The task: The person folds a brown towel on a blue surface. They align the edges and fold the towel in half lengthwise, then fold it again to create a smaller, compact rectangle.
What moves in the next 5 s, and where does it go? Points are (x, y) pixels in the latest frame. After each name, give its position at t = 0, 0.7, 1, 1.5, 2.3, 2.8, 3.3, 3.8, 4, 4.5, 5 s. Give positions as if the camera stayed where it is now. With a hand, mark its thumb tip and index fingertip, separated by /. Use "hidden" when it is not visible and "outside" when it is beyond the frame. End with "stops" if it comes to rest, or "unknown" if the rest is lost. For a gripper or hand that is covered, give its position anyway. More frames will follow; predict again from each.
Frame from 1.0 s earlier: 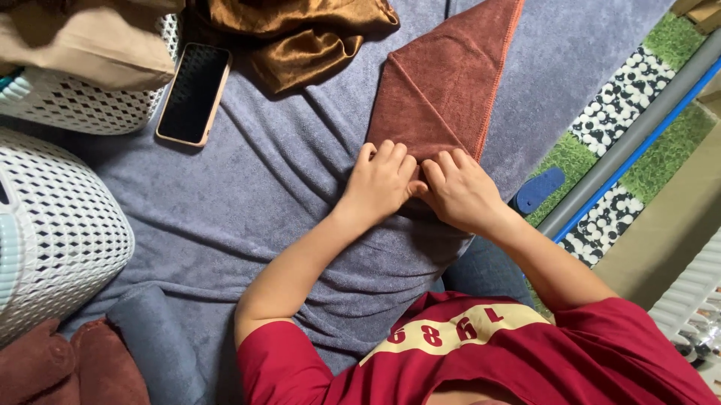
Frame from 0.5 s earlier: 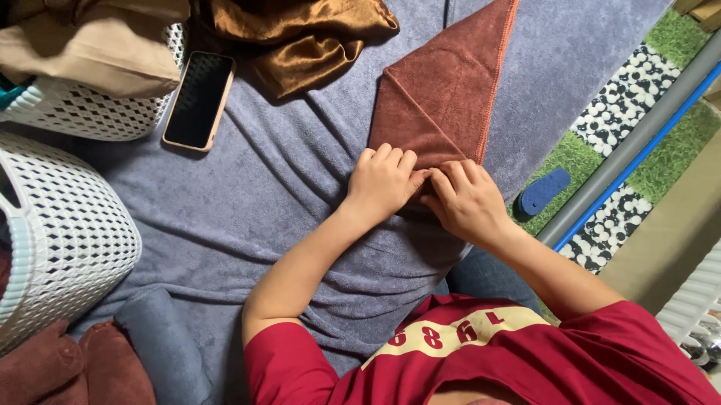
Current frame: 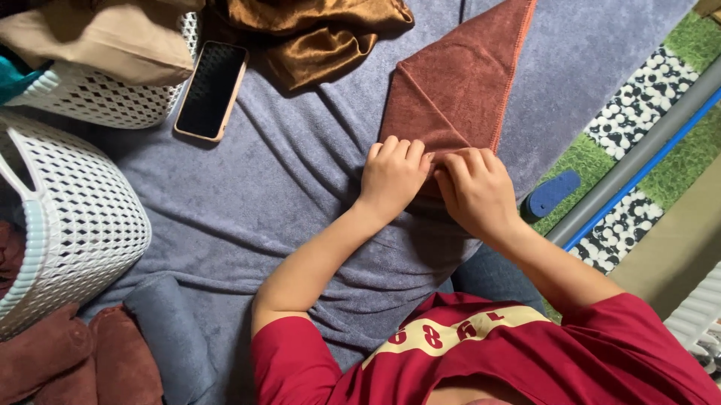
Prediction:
left hand: (429, 156)/(415, 157) (435, 152)/(413, 158) (433, 154)/(413, 154) (429, 147)/(411, 151) (429, 145)/(416, 148) (428, 144)/(415, 143) (422, 137)/(407, 140) (416, 131)/(401, 137) (417, 131)/(403, 137) (410, 134)/(397, 135) (418, 143)/(409, 143)
right hand: (437, 171)/(444, 165) (436, 172)/(441, 160) (435, 166)/(447, 166) (436, 167)/(443, 156) (439, 149)/(453, 157) (429, 153)/(441, 148) (437, 141)/(452, 149) (434, 148)/(447, 149) (424, 166)/(433, 153) (427, 154)/(442, 148) (413, 173)/(440, 145)

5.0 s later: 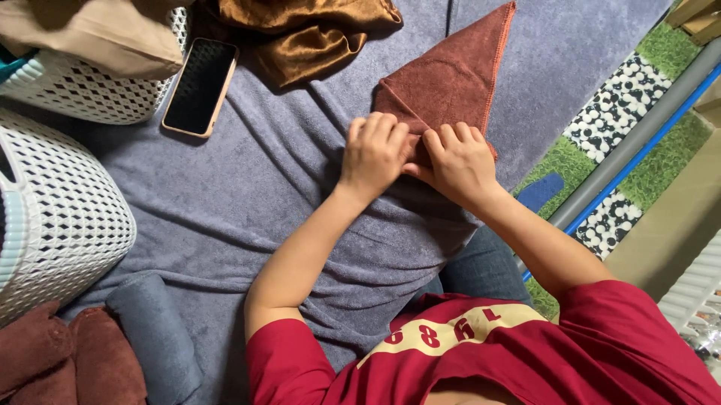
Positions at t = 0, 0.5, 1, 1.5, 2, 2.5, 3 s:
left hand: (409, 136)/(400, 136) (409, 125)/(398, 125) (424, 133)/(407, 123) (424, 119)/(408, 122) (424, 115)/(406, 116) (424, 115)/(404, 124) (416, 115)/(398, 117)
right hand: (404, 166)/(430, 139) (423, 171)/(425, 132) (420, 169)/(430, 125) (417, 164)/(435, 121) (426, 163)/(430, 116) (420, 164)/(434, 118) (416, 166)/(430, 119)

